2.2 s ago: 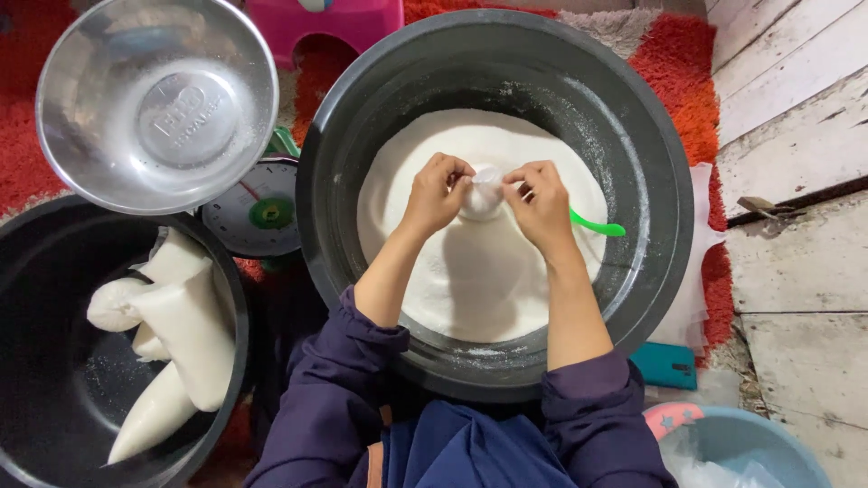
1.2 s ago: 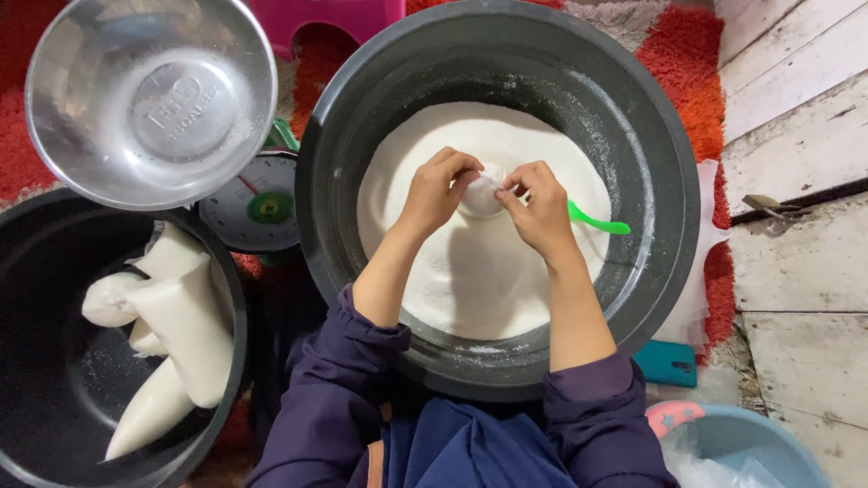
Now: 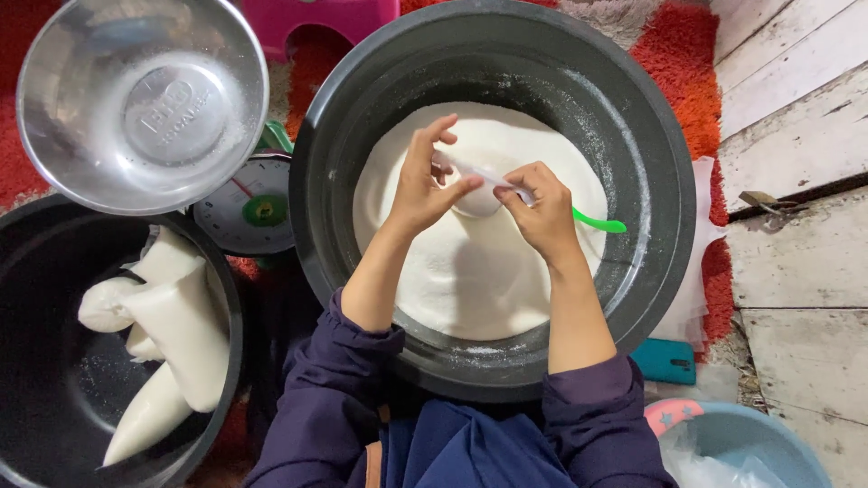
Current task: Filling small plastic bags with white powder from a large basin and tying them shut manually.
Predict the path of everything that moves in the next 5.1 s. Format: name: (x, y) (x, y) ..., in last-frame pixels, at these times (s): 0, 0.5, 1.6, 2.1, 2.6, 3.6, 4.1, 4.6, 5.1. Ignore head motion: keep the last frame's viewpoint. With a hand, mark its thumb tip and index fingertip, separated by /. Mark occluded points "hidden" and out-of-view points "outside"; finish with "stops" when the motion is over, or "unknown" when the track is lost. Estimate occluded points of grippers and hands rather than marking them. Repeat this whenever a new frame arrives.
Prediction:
clear plastic powder bag: (477, 192) (478, 191) (486, 189) (484, 181) (486, 184) (466, 163) (472, 159) (479, 158) (563, 163)
left hand: (485, 177)/(452, 117) (476, 165)/(473, 159) (503, 185)/(500, 165) (484, 182)/(480, 175) (484, 183)/(487, 175) (394, 136)/(420, 159) (393, 140)/(411, 162) (396, 135)/(413, 160) (474, 159)/(474, 153)
right hand: (497, 192)/(502, 186) (497, 182)/(499, 176) (517, 174)/(508, 171) (511, 173)/(514, 169) (519, 167)/(521, 169) (518, 164)/(541, 138) (578, 156)/(610, 136) (544, 173)/(490, 166) (639, 168)/(591, 152)

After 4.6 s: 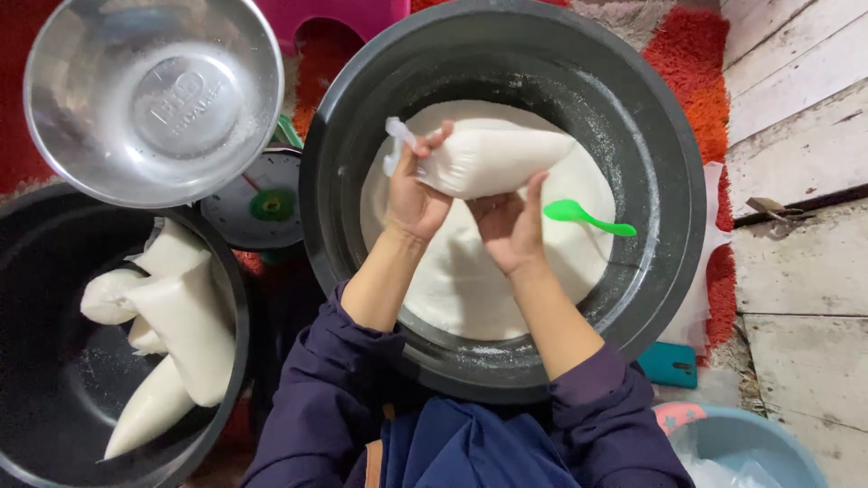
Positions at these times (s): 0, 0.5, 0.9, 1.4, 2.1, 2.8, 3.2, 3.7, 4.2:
clear plastic powder bag: (486, 160) (569, 165) (574, 167) (586, 165) (600, 164) (611, 164) (619, 165) (620, 168) (615, 171)
left hand: (403, 136)/(420, 160) (481, 161)/(480, 154) (473, 168)/(481, 162) (499, 167)/(494, 171) (496, 165)/(494, 163) (499, 168)/(496, 166) (495, 171)/(490, 148) (493, 180)/(504, 158) (491, 183)/(503, 157)
right hand: (550, 175)/(496, 167) (645, 172)/(596, 155) (654, 175)/(604, 156) (659, 173)/(614, 154) (670, 170)/(634, 150) (682, 171)/(650, 149) (687, 171)/(657, 152) (693, 169)/(667, 147) (697, 174)/(675, 150)

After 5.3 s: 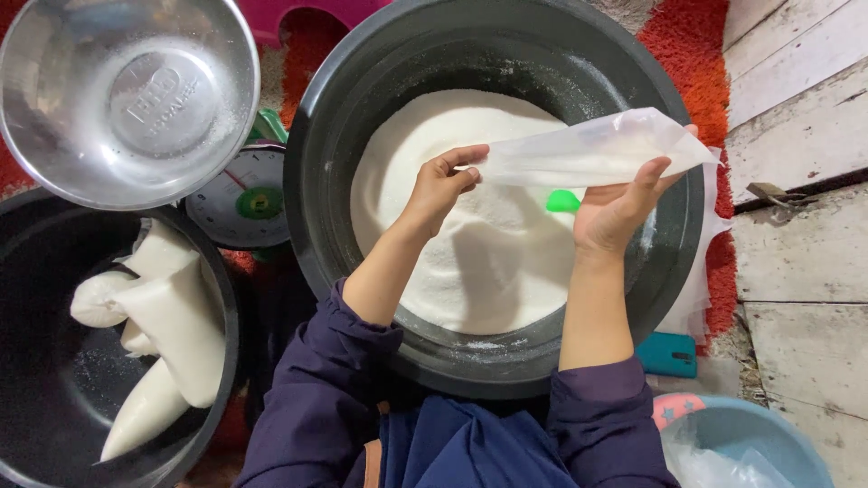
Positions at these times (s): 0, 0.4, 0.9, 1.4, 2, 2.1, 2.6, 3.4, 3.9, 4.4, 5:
clear plastic powder bag: (597, 152) (588, 146) (567, 148) (562, 140) (568, 146) (572, 141) (567, 135) (535, 156) (528, 137) (541, 126) (567, 131)
left hand: (474, 174)/(484, 149) (473, 173)/(480, 150) (455, 166)/(463, 141) (459, 153)/(456, 133) (483, 186)/(487, 149) (469, 164)/(469, 138) (472, 161)/(475, 138) (439, 131)/(444, 109) (443, 143)/(440, 117) (433, 136)/(434, 122) (445, 133)/(444, 119)
right hand: (670, 163)/(697, 137) (660, 154)/(689, 127) (672, 155)/(665, 156) (662, 160)/(656, 153) (672, 150)/(659, 138) (683, 150)/(666, 146) (650, 155)/(643, 139) (626, 140)/(629, 135) (597, 138)/(613, 127) (648, 138)/(636, 141) (651, 144)/(645, 123)

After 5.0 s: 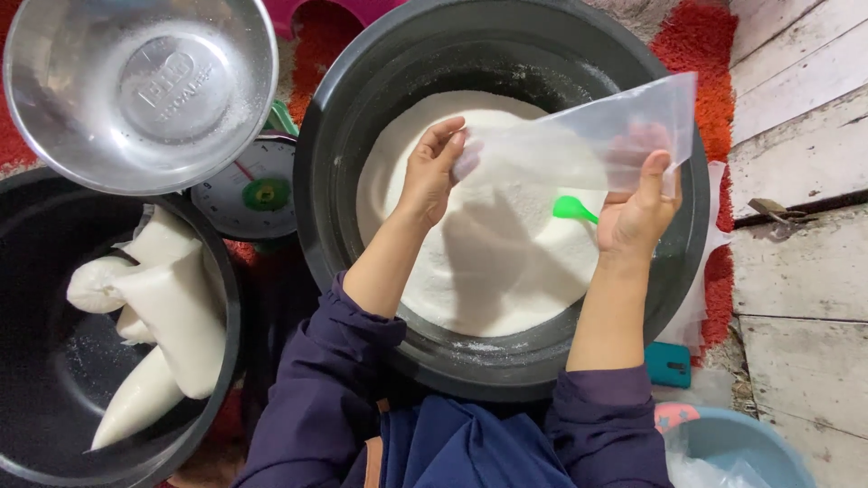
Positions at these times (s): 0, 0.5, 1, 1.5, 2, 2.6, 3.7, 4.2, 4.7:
clear plastic powder bag: (583, 138) (573, 150) (590, 146) (603, 159) (589, 160) (571, 150) (603, 151) (605, 139) (611, 137)
left hand: (460, 134)/(460, 120) (465, 147)/(471, 113) (477, 153)/(498, 133) (500, 186)/(508, 157) (480, 149)/(489, 130) (458, 133)/(463, 122) (477, 155)/(494, 134) (481, 164)/(492, 147) (486, 155)/(493, 129)
right hand: (667, 157)/(661, 136) (658, 152)/(672, 135) (677, 162)/(679, 131) (683, 166)/(726, 138) (702, 181)/(706, 127) (665, 157)/(659, 161) (683, 164)/(673, 137) (691, 161)/(665, 129) (695, 162)/(676, 138)

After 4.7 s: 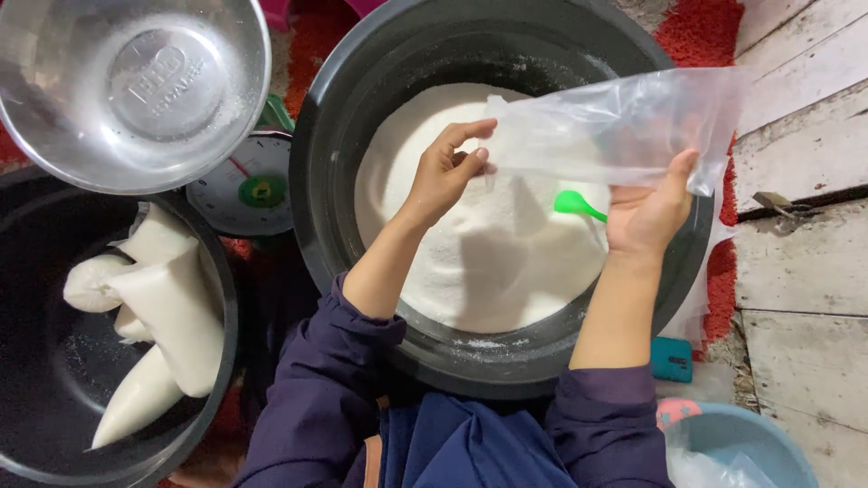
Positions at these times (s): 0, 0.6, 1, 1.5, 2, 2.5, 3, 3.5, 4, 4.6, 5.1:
clear plastic powder bag: (613, 130) (756, 158) (712, 247) hidden hidden hidden hidden hidden hidden hidden hidden
knotted plastic bag of white powder: (175, 319) (175, 319) (175, 319) (175, 319) (146, 319) (118, 305) (89, 305) (510, 188) (530, 177) (498, 204) (495, 206)
left hand: (485, 150)/(492, 122) (493, 160)/(498, 158) (495, 178)/(496, 172) (473, 173)/(489, 179) (163, 273)/(54, 270) (149, 286)/(30, 283) outside (443, 162)/(461, 187) (534, 213)/(541, 167) (498, 176)/(492, 184) (492, 202)/(497, 195)
right hand: (700, 156)/(680, 131) (814, 226)/(784, 179) (741, 288)/(709, 278) (631, 164)/(635, 159) (484, 184)/(512, 128) (510, 173)/(541, 131) (467, 229)/(481, 164) (474, 237)/(543, 164) (483, 214)/(529, 170) (472, 248)/(503, 175) (470, 248)/(497, 174)

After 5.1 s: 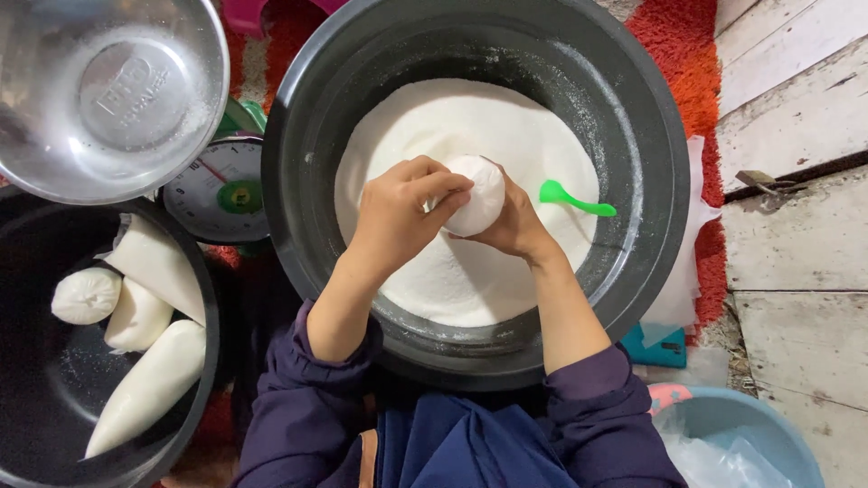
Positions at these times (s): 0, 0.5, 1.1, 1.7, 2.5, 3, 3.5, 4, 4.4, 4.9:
right hand: (450, 241)/(472, 165) (445, 230)/(470, 159) (506, 189)/(506, 169) (470, 178)/(471, 179) (484, 178)/(480, 186) (488, 187)/(475, 183) (490, 180)/(485, 183) (501, 180)/(502, 180) (492, 182)/(490, 181) (493, 179)/(493, 186)

